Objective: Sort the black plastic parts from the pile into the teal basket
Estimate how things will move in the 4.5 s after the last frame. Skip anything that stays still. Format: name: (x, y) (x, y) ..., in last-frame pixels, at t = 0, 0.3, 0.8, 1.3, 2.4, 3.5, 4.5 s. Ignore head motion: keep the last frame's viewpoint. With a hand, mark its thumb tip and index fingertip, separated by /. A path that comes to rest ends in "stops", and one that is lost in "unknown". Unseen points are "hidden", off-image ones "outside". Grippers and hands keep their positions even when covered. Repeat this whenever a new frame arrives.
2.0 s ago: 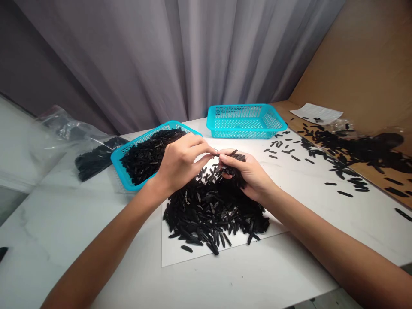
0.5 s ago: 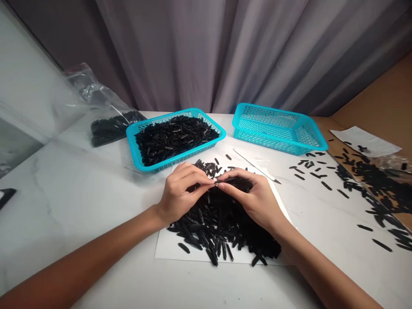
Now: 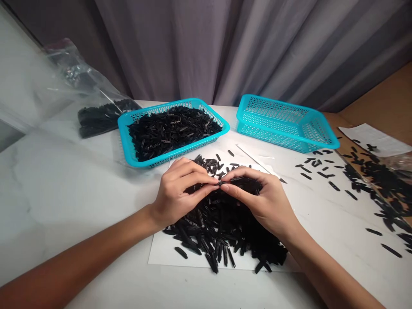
left hand: (218, 184)/(218, 181) (215, 180)/(216, 181) (212, 173)/(207, 173) (182, 153)/(180, 154) (190, 124)/(191, 118) (170, 161)/(181, 130) (248, 201)/(254, 194)
right hand: (222, 183)/(223, 181) (224, 181)/(224, 181) (224, 178)/(224, 181) (224, 177)/(224, 180) (226, 180)/(222, 181) (222, 182)/(219, 184) (247, 169)/(241, 176)

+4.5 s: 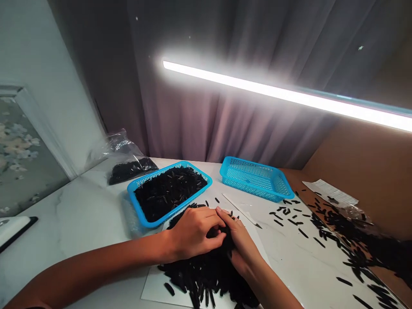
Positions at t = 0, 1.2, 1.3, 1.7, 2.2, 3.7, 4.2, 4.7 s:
left hand: (222, 235)/(226, 230) (215, 211)/(214, 206) (214, 208)/(214, 206) (214, 204)/(214, 203) (213, 203)/(213, 204) (214, 206)/(214, 205) (199, 223)/(224, 215) (193, 203)/(208, 195)

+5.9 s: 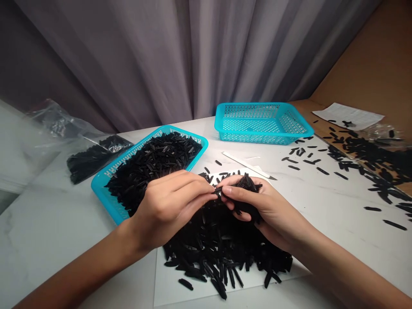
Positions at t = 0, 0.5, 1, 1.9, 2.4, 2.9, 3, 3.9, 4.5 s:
pile of black plastic parts: (218, 240) (218, 240) (218, 240) (218, 240) (218, 240) (218, 240) (218, 240) (218, 240) (218, 230)
small black plastic part: hidden hidden hidden (221, 189) (220, 190) (199, 166) hidden hidden hidden
left hand: (214, 195)/(216, 194) (211, 192)/(213, 188) (184, 161)/(176, 158) (212, 195)/(217, 195) (214, 197)/(214, 193) (192, 173)/(190, 169) (180, 162)/(178, 155) (188, 217)/(195, 208) (183, 278)/(157, 224)
right hand: (220, 191)/(220, 192) (224, 185)/(223, 193) (225, 180)/(218, 188) (223, 185)/(225, 193) (225, 185)/(228, 196) (226, 180)/(224, 193) (228, 175)/(221, 190) (237, 190)/(211, 196) (249, 198)/(244, 178)

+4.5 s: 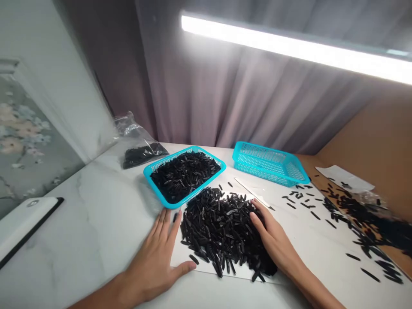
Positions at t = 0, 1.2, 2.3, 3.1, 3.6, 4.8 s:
pile of black plastic parts: (223, 230) (232, 235) (224, 223) (227, 228) stops
handful of black plastic parts: hidden hidden hidden (228, 214) (228, 193) hidden
left hand: (190, 258)/(181, 210) (230, 272)/(210, 197) (230, 257)/(228, 196) (227, 223)/(230, 207) (234, 203)/(231, 201) (288, 224)/(271, 219)
right hand: (251, 212)/(249, 200) (223, 187)/(211, 188) (224, 242)/(225, 200) (239, 203)/(236, 195) (251, 184)/(239, 181) unknown

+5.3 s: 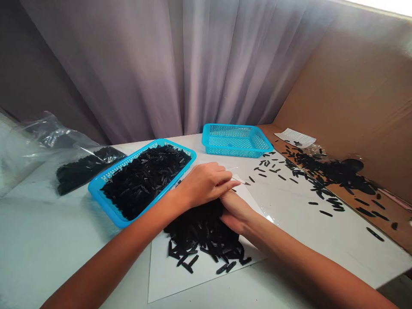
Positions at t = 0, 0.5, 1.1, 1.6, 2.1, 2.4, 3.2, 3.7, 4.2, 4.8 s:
left hand: (241, 185)/(225, 191) (244, 207)/(230, 208) (210, 176)/(215, 151) (209, 175)/(218, 156) (209, 169)/(212, 157) (214, 170)/(212, 160) (211, 186)/(215, 184) (207, 177)/(215, 172) (208, 174)/(214, 176) (205, 174)/(201, 171)
right hand: (207, 175)/(199, 175) (209, 190)/(209, 188) (219, 170)/(213, 170) (216, 174)/(214, 173) (218, 172)/(215, 177) (218, 173)/(215, 177) (216, 178)/(213, 170) (212, 179)/(213, 179) (214, 174)/(211, 177) (215, 187)/(212, 177)

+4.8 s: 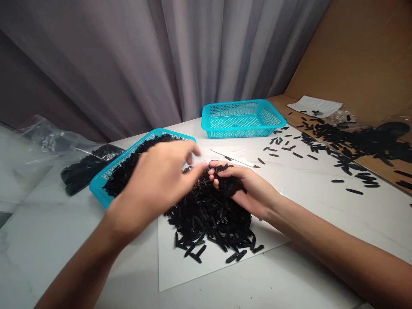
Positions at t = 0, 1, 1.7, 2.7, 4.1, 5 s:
handful of black plastic parts: (229, 184) (231, 181) (233, 180) (233, 178) stops
small black plastic part: hidden (213, 164) (191, 147) hidden hidden hidden
left hand: (203, 163)/(199, 160) (208, 163)/(209, 163) (186, 150)/(184, 153) (208, 163)/(215, 161) (205, 159)/(204, 160) (175, 153)/(169, 158)
right hand: (218, 175)/(214, 165) (216, 164)/(216, 167) (217, 158)/(213, 168) (219, 160)/(213, 163) (217, 164)/(217, 165) (221, 160)/(214, 163)

